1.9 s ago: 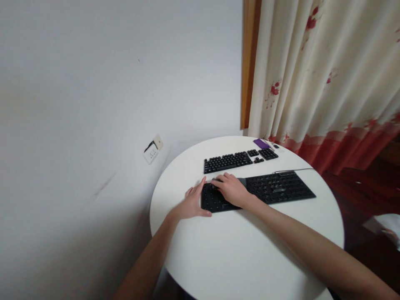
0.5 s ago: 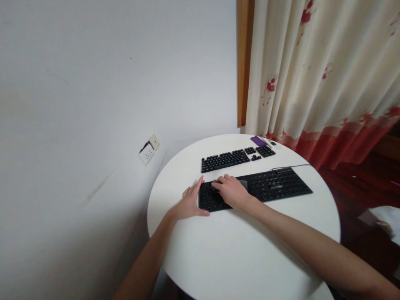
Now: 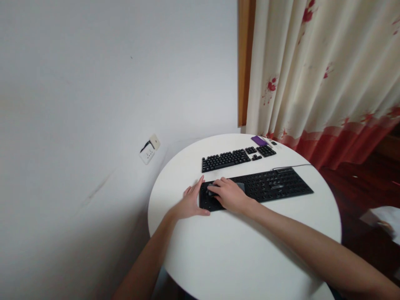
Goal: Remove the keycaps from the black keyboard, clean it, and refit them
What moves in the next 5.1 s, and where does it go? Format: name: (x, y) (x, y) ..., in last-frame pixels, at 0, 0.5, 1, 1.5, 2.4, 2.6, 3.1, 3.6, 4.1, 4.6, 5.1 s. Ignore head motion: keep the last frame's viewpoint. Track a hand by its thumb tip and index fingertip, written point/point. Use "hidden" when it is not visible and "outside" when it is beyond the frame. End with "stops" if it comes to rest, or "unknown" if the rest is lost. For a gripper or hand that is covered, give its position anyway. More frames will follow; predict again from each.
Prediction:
dark gray cleaning cloth: (225, 191) (231, 186) (231, 184) (229, 186) (221, 185) (221, 186) (223, 188) (223, 188) (221, 200) (229, 215) (231, 203)
right hand: (216, 195)/(210, 189) (223, 190)/(217, 189) (225, 191)/(217, 186) (220, 190)/(217, 179) (221, 189)/(213, 177) (222, 188)/(213, 179) (221, 191)/(212, 185) (223, 189)/(214, 183) (222, 198)/(213, 194) (228, 210)/(220, 208) (231, 197)/(222, 192)

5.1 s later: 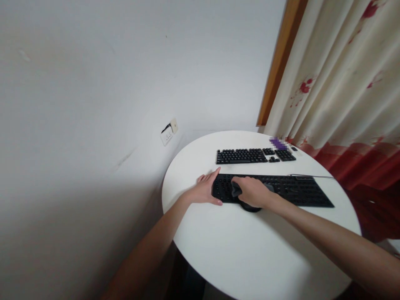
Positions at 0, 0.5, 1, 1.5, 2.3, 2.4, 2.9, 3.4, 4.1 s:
dark gray cleaning cloth: (244, 197) (252, 179) (249, 171) (284, 175) (335, 179) (340, 179) (263, 172) (255, 172) (302, 177)
right hand: (244, 192)/(236, 185) (247, 180)/(241, 174) (240, 177)/(229, 174) (274, 179)/(262, 175) (319, 181)/(307, 175) (322, 178)/(312, 174) (254, 175)/(246, 169) (248, 173)/(240, 169) (295, 176)/(287, 173)

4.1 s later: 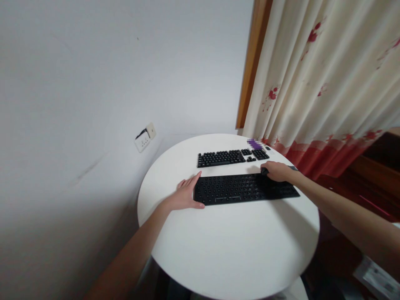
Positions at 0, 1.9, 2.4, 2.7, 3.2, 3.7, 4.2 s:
dark gray cleaning cloth: (275, 173) (293, 175) (237, 180) (241, 186) (284, 181) (283, 184) (287, 178)
right hand: (269, 173)/(263, 171) (282, 174)/(277, 170) (228, 185)/(222, 179) (230, 191)/(226, 186) (274, 182)/(265, 177) (269, 184)/(265, 178) (271, 175)/(268, 167)

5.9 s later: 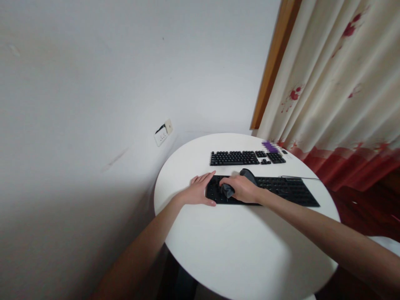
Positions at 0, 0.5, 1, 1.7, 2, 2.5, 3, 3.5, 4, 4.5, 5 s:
dark gray cleaning cloth: (237, 184) (255, 185) (299, 187) (312, 188) (332, 192) (286, 184) (238, 188) (268, 192) (303, 194) (295, 190) (288, 187)
right hand: (231, 192)/(222, 187) (249, 192)/(238, 190) (293, 194)/(277, 190) (306, 190)/(290, 184) (324, 197)/(305, 189) (279, 189)/(262, 181) (227, 199)/(222, 197) (266, 198)/(252, 195) (300, 200)/(284, 195) unknown

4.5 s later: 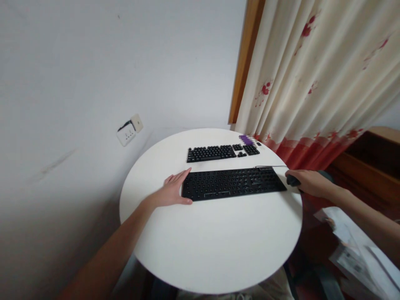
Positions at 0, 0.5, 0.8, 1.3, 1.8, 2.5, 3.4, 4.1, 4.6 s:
dark gray cleaning cloth: (266, 180) (259, 177) (258, 174) (259, 176) (228, 186) (223, 181) (222, 182) (278, 179) (278, 179)

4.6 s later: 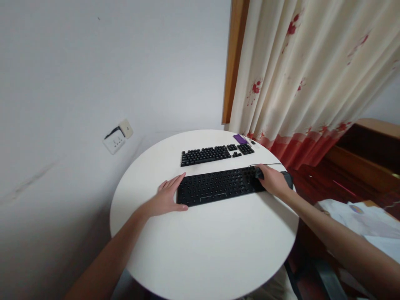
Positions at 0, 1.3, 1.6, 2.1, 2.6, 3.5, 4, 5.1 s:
dark gray cleaning cloth: (273, 178) (224, 188) (238, 183) (293, 176) (286, 181) (277, 182) (292, 181) (283, 186)
right hand: (261, 177)/(257, 169) (216, 192)/(209, 184) (230, 183)/(224, 177) (285, 174)/(284, 167) (280, 181)/(272, 175) (272, 181)/(264, 175) (282, 178)/(278, 174) (280, 182)/(276, 177)

